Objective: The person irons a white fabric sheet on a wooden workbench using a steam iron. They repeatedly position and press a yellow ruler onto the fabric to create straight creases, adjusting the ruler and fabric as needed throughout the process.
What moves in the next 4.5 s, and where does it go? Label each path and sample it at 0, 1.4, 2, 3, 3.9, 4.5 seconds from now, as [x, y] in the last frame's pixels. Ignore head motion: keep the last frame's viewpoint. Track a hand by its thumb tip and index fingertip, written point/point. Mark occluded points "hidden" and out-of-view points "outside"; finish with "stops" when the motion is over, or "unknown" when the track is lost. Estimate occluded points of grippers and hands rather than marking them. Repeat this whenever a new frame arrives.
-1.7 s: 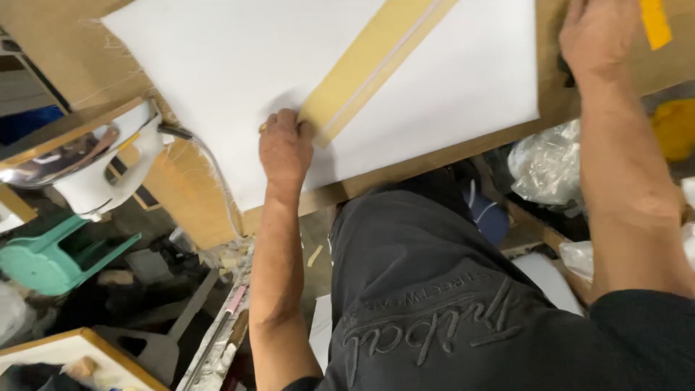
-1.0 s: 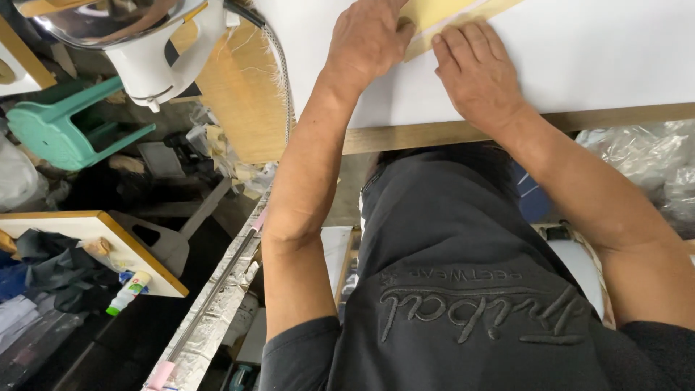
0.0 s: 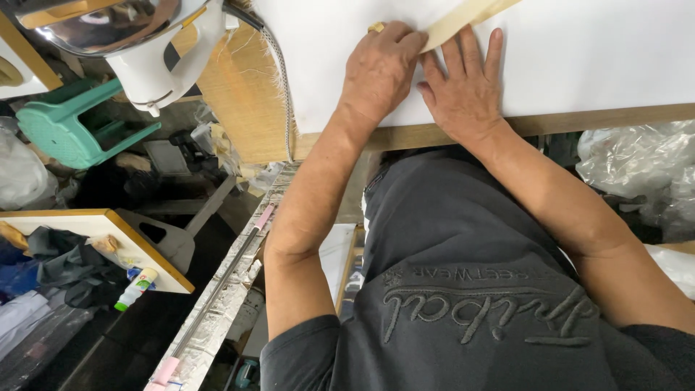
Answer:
chrome iron with white handle: [130, 41] [130, 41] [130, 41] [130, 41] [145, 46] [348, 87]
long pale yellow fabric strip: [465, 15] [454, 26] [445, 29] [426, 50] [422, 57] [434, 47]
left hand: [412, 49]/[419, 44] [423, 71]/[421, 35] [425, 81]/[420, 36] [409, 98]/[407, 64] [190, 81]/[169, 56] [348, 102]/[325, 78]
right hand: [422, 84]/[425, 52] [431, 68]/[441, 52] [436, 53]/[430, 39] [408, 95]/[413, 51] [414, 101]/[415, 55] [414, 102]/[417, 55]

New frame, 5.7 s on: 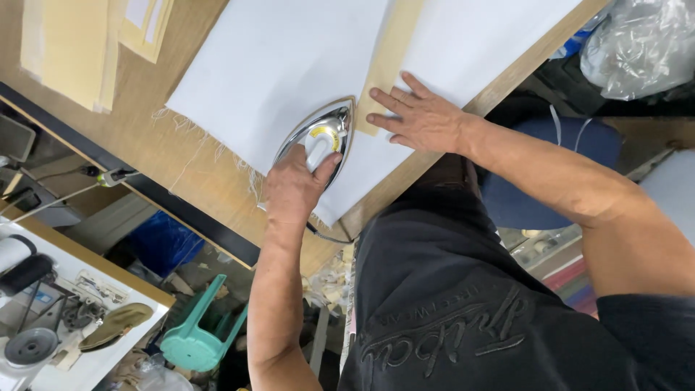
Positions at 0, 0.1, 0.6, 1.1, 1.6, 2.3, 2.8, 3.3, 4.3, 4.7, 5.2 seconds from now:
chrome iron with white handle: [319, 143] [318, 141] [317, 145] [320, 178] [314, 163] [310, 154] [313, 151] [320, 146] [326, 137] stops
long pale yellow fabric strip: [399, 38] [397, 40] [378, 88] [371, 107] [369, 112] [366, 118] [368, 114] [376, 95] outside outside outside
left hand: [340, 158]/[305, 163] [338, 155]/[304, 163] [339, 160]/[306, 163] [343, 196]/[310, 197] [327, 179]/[306, 179] [325, 168]/[297, 175] [326, 166]/[307, 168] [346, 160]/[310, 161] [351, 141]/[317, 145] [352, 137]/[319, 147] [359, 145]/[326, 149]
right hand: [391, 142]/[371, 119] [389, 141]/[371, 119] [391, 144]/[366, 118] [393, 145]/[367, 121] [390, 146]/[366, 123] [392, 155]/[364, 134] [393, 154]/[367, 133] [395, 151]/[366, 130] [402, 64]/[370, 67] [398, 59]/[374, 62] [440, 56]/[438, 33]

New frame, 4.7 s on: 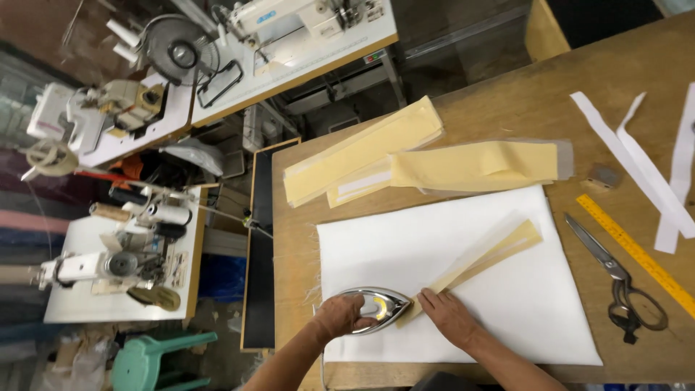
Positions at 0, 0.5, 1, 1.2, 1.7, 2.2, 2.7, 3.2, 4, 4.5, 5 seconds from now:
chrome iron with white handle: [367, 308] [367, 308] [367, 307] [367, 306] [366, 305] [365, 305] [372, 297] [378, 295] [379, 295] [382, 293] [387, 293]
long pale yellow fabric strip: [476, 264] [479, 270] [437, 290] [432, 293] [433, 301] [431, 302] [429, 304] [432, 299] [428, 304] stops
left hand: [377, 320]/[357, 309] [377, 328]/[359, 313] [374, 331]/[353, 315] [376, 330]/[353, 314] [375, 330]/[354, 313] [373, 329]/[351, 317] [381, 319]/[358, 309] [387, 316]/[363, 307] [386, 315]/[363, 305] [388, 313]/[365, 304] [393, 312]/[370, 303]
right hand: [435, 305]/[419, 294] [459, 325]/[467, 312] [427, 292]/[430, 301] [419, 291]/[424, 300] [428, 301]/[441, 312] [429, 302]/[443, 315] [429, 304]/[442, 317] [428, 303]/[439, 314] [443, 290]/[451, 295] [445, 294]/[452, 305] [444, 292]/[449, 297]

